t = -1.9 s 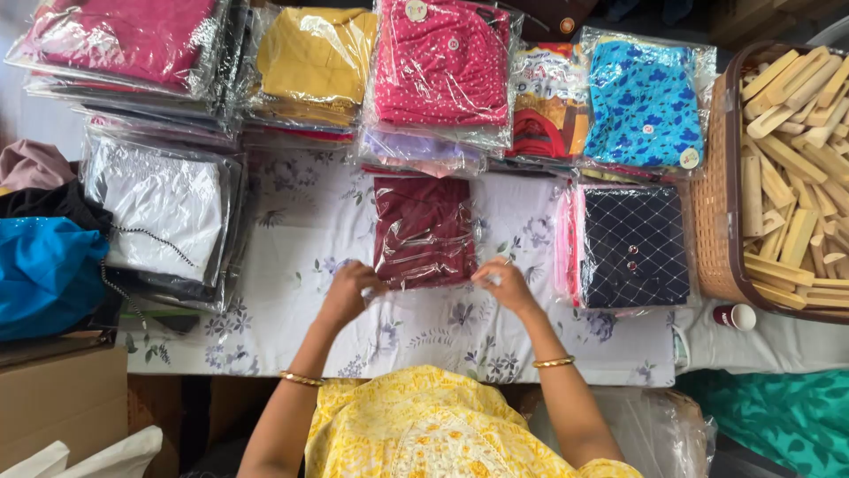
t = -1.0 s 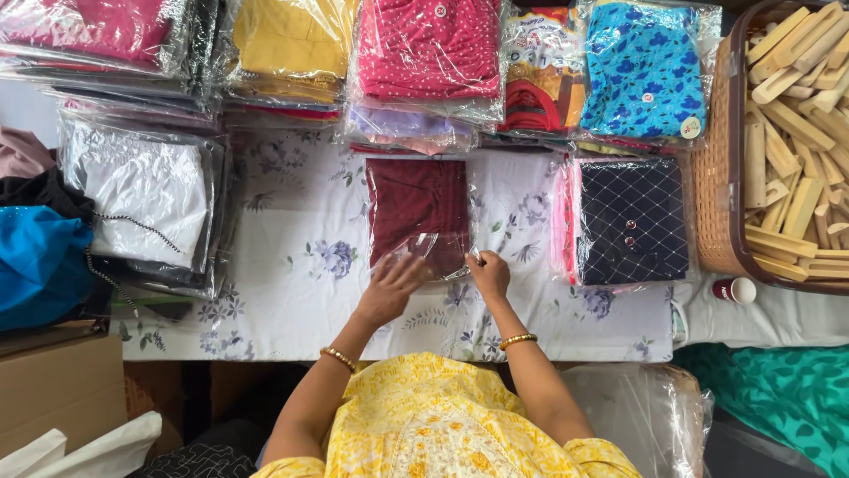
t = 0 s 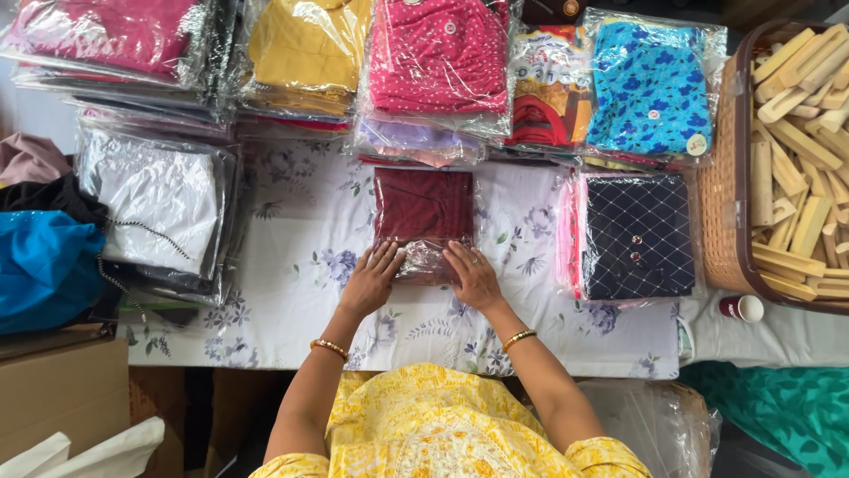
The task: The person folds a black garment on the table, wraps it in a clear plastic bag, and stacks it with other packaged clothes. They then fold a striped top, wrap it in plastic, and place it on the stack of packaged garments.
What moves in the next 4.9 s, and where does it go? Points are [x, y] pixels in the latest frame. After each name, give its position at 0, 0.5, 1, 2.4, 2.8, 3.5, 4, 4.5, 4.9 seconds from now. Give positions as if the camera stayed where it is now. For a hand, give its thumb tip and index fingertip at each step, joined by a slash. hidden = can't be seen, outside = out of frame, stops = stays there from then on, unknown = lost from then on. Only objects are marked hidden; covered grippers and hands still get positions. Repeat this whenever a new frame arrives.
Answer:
maroon garment in clear plastic bag: [423, 223] [412, 252] [397, 279] [146, 195] [145, 163] stops
black drawstring pants: [56, 198] [56, 198] [56, 198] outside outside [310, 255] [494, 251] [412, 250] [421, 250]
left hand: [387, 283]/[401, 251] [365, 222]/[357, 196] [358, 258]/[340, 239] outside outside [413, 347]/[432, 334] [384, 283]/[372, 255] [306, 270]/[294, 255] [317, 235]/[293, 215]
right hand: [458, 281]/[444, 250] [472, 231]/[478, 218] [432, 255]/[437, 235] [184, 171]/[202, 152] [197, 186]/[216, 144] [345, 222]/[352, 170] [502, 180]/[510, 140] [525, 242]/[534, 225] [520, 268]/[548, 249]

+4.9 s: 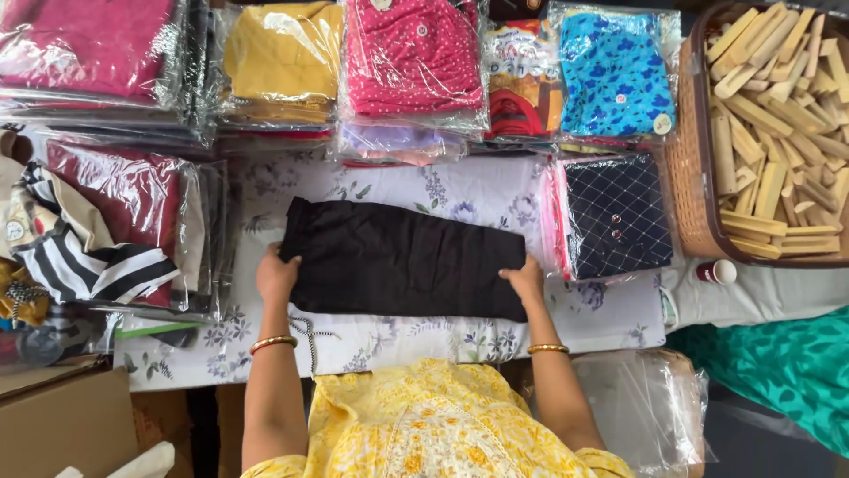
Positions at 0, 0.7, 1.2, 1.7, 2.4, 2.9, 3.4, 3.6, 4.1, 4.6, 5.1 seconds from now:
black drawstring pants: [405, 260] [388, 258] [380, 255] [396, 253] [355, 260] [355, 260] [368, 255] [397, 252] [395, 244] [400, 245] [400, 249]
left hand: [299, 257]/[272, 240] [274, 276]/[246, 258] [271, 278]/[238, 266] [258, 282]/[232, 266] [392, 256]/[379, 245] [384, 285]/[391, 247] [403, 268]/[396, 237] [421, 284]/[416, 252] [340, 249]/[320, 220] [361, 238]/[344, 211] [425, 261]/[428, 235]
right hand: [503, 269]/[528, 248] [505, 246]/[513, 222] [511, 249]/[532, 234] [545, 239]/[559, 239] [424, 292]/[426, 262] [458, 264]/[480, 237] [467, 255]/[488, 227] [492, 245]/[514, 218] [459, 242]/[475, 215] [461, 242]/[478, 215] [448, 258]/[465, 229]

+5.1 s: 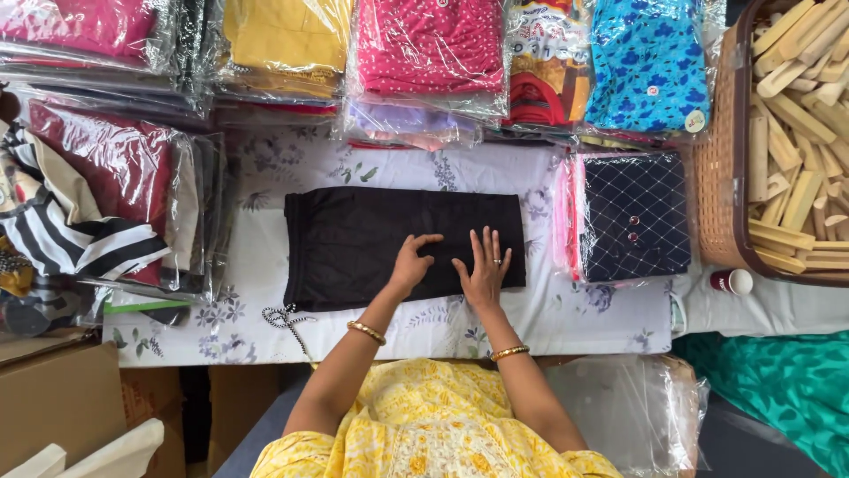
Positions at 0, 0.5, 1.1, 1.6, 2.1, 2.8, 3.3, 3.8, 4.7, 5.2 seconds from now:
black drawstring pants: [405, 246] [386, 248] [385, 246] [386, 243] [362, 247] [345, 244] [339, 245] [340, 241] [365, 247] [414, 249]
left hand: [430, 259]/[435, 232] [353, 268]/[352, 226] [381, 252]/[370, 222] [375, 250]/[363, 220] [348, 247]/[360, 233] [318, 243]/[316, 230] [342, 233]/[342, 206] [328, 223]/[309, 193] [341, 256]/[326, 261] [372, 258]/[357, 243]
right hand: [453, 258]/[474, 230] [428, 258]/[441, 229] [446, 234]/[457, 206] [455, 229]/[472, 200] [408, 262]/[423, 225] [352, 280]/[355, 241] [344, 247]/[341, 220] [344, 240]/[354, 204] [396, 253]/[409, 212] [455, 273]/[474, 240]

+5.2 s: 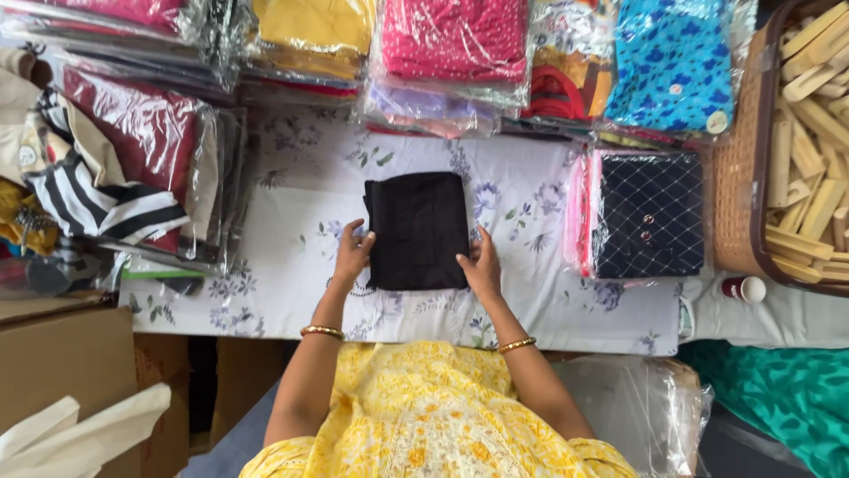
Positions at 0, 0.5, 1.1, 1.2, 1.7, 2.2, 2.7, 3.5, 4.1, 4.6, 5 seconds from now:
left hand: [375, 238]/[361, 223] [357, 319]/[355, 289] [393, 234]/[393, 225] [383, 232]/[382, 228] [373, 230]/[382, 240] [382, 226]/[393, 230] [386, 269]/[378, 243] [385, 228]/[388, 219] [401, 251]/[403, 227] [398, 290]/[381, 262] [390, 279]/[393, 251]
right hand: [458, 257]/[479, 226] [393, 277]/[370, 259] [430, 246]/[429, 233] [434, 241]/[434, 231] [383, 283]/[381, 241] [410, 257]/[407, 237] [411, 258]/[407, 240] [410, 258]/[405, 241] [413, 249]/[411, 229] [411, 253]/[416, 221] [412, 254]/[418, 221]

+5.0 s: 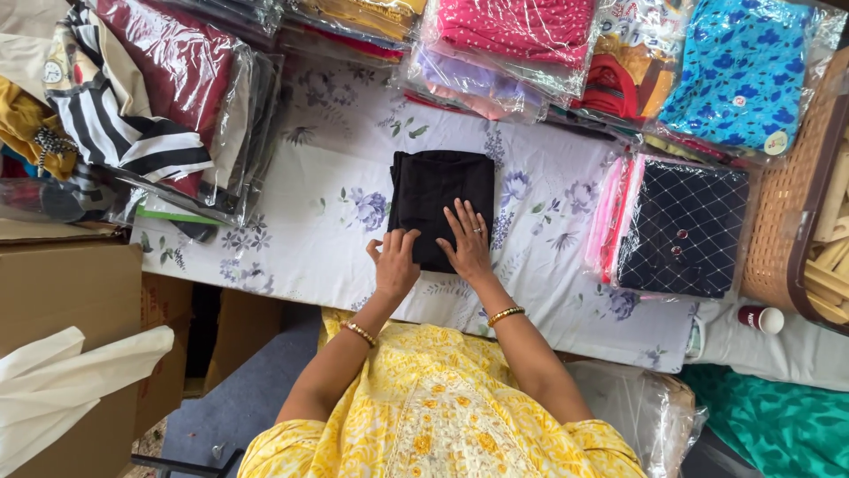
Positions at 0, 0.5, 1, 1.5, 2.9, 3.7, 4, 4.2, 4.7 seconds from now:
black drawstring pants: [442, 210] [444, 212] [445, 221] [447, 219] [450, 211] [453, 206] [455, 196] stops
left hand: [409, 260]/[417, 232] [431, 236]/[432, 217] [424, 186]/[415, 151] [421, 208]/[404, 187] [459, 191]/[447, 155] [448, 218]/[439, 183] [440, 222]/[430, 183] [429, 232]/[417, 190] [458, 232]/[449, 191]
right hand: [435, 238]/[446, 206] [432, 235]/[445, 205] [456, 236]/[485, 210] [480, 227]/[496, 210] [462, 187]/[482, 155] [464, 215]/[485, 187] [475, 240]/[495, 210] [536, 314]/[546, 298] [545, 375]/[587, 377]

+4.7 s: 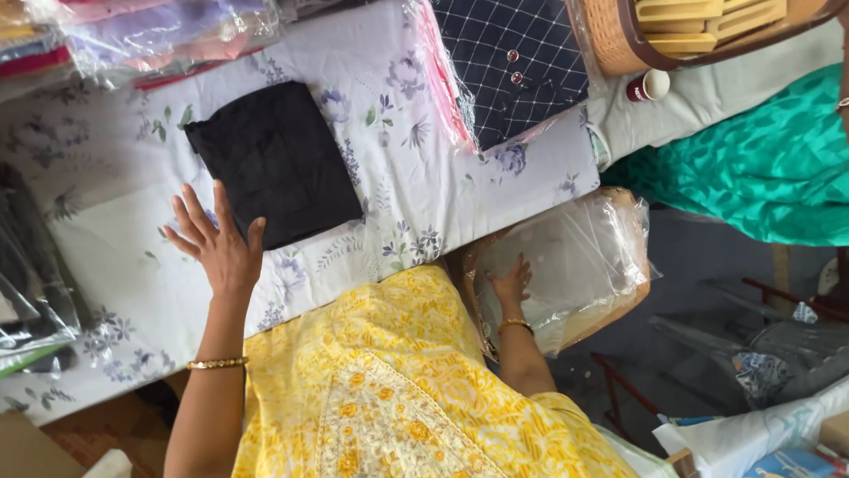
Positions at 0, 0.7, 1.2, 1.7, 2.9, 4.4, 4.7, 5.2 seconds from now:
black drawstring pants: [275, 165] [275, 165] [275, 165] [275, 165] [275, 165] [235, 197] [256, 191] [218, 173]
clear plastic bag: [564, 270] [554, 267] [535, 297] [231, 262] [181, 202] hidden hidden hidden
left hand: [265, 220]/[215, 185] [284, 233]/[245, 195] [284, 246]/[253, 212] [239, 258]/[240, 214] [223, 240]/[185, 204] [167, 228]/[198, 202] [154, 231]/[198, 208] [149, 263]/[169, 241]
right hand: [484, 274]/[523, 251] [499, 258]/[502, 261] [498, 235]/[502, 240] [240, 232]/[234, 238] [312, 154]/[312, 126] [253, 195]/[234, 151] [290, 194]/[280, 162] [235, 244]/[199, 223]

